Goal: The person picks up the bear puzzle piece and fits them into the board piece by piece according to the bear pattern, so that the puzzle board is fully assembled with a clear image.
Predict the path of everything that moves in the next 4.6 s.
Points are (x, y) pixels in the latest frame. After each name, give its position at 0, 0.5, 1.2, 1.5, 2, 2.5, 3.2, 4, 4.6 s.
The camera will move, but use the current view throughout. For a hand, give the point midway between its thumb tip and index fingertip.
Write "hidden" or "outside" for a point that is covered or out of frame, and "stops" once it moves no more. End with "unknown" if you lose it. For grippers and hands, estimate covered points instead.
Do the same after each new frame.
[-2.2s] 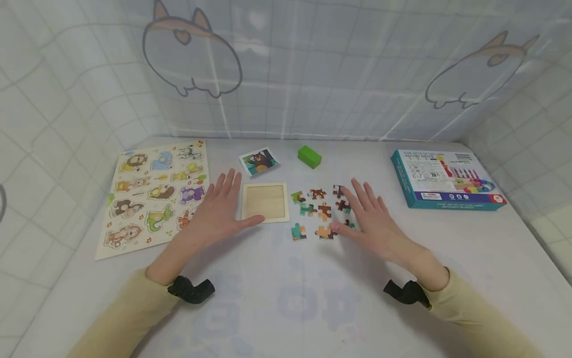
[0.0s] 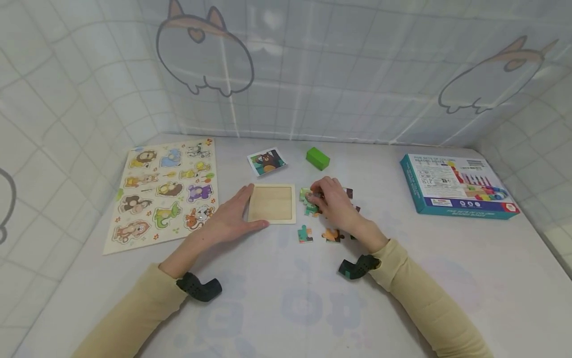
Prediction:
light green corner puzzle piece: (305, 194) (305, 189) (272, 193) (264, 194) (261, 194) (259, 191) stops
right hand: (302, 195) (302, 192) (268, 194) (261, 193) (258, 195) (256, 193) (257, 190) (268, 190) (315, 194)

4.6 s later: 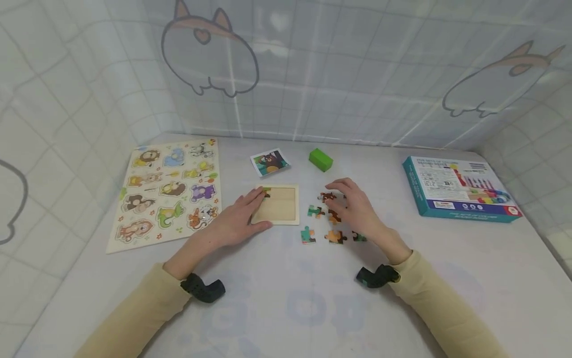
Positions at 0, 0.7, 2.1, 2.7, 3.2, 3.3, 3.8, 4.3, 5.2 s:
brown bear face puzzle piece: (328, 197) (328, 197) (327, 196) (326, 193) (310, 191) (306, 192) (293, 193) (279, 192) (277, 193)
right hand: (319, 195) (325, 195) (325, 198) (325, 195) (306, 194) (302, 194) (289, 195) (276, 193) (273, 194)

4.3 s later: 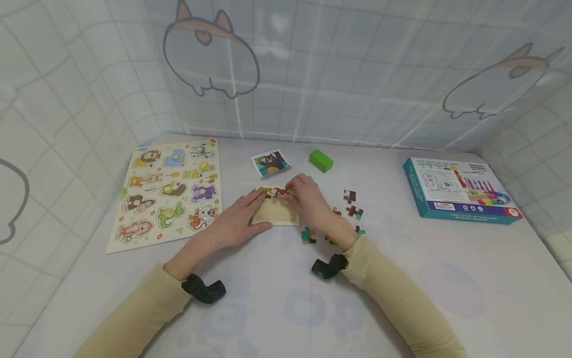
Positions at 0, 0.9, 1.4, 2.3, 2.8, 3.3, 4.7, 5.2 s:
right hand: (277, 193) (274, 194) (272, 193) (272, 194) (272, 192) (272, 192) (350, 195) (348, 197)

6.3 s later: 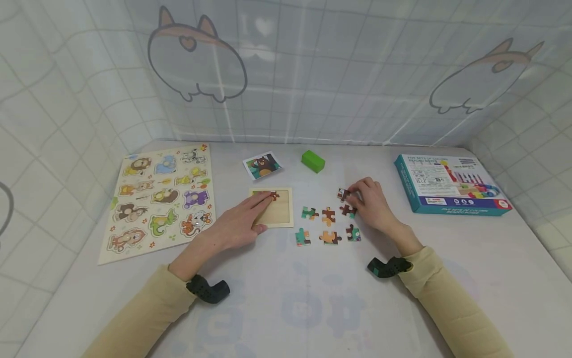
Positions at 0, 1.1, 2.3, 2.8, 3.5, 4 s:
dark purple and white corner puzzle piece: (344, 194) (307, 195) (283, 195) stops
right hand: (343, 196) (304, 196) (278, 195) stops

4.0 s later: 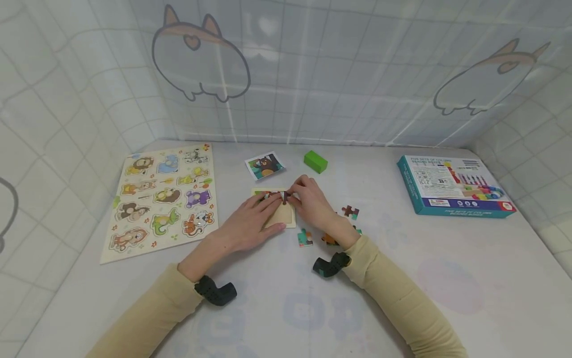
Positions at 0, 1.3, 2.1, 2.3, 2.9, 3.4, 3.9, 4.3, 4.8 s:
teal and green edge puzzle piece: hidden (310, 212) (311, 213) (312, 212) (312, 211) (294, 207) (270, 207) (261, 207) (259, 206)
left hand: (274, 213) (273, 214) (264, 213) (254, 212) stops
right hand: (280, 197) (306, 213) (306, 217) (307, 217) (307, 215) (289, 208) (265, 207) (255, 208) (253, 208)

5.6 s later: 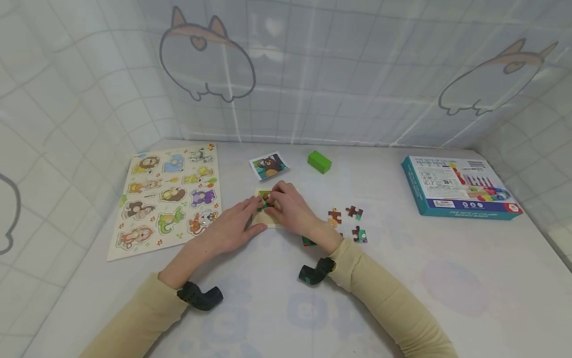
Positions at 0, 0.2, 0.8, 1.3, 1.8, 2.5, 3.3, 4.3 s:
brown and orange center puzzle piece: (334, 216) (334, 216) (334, 216) (334, 216) (334, 216) (335, 216) (335, 215) (317, 208)
right hand: (258, 209) (258, 209) (260, 207) (295, 203) (328, 215) (331, 221) (332, 219) (313, 211)

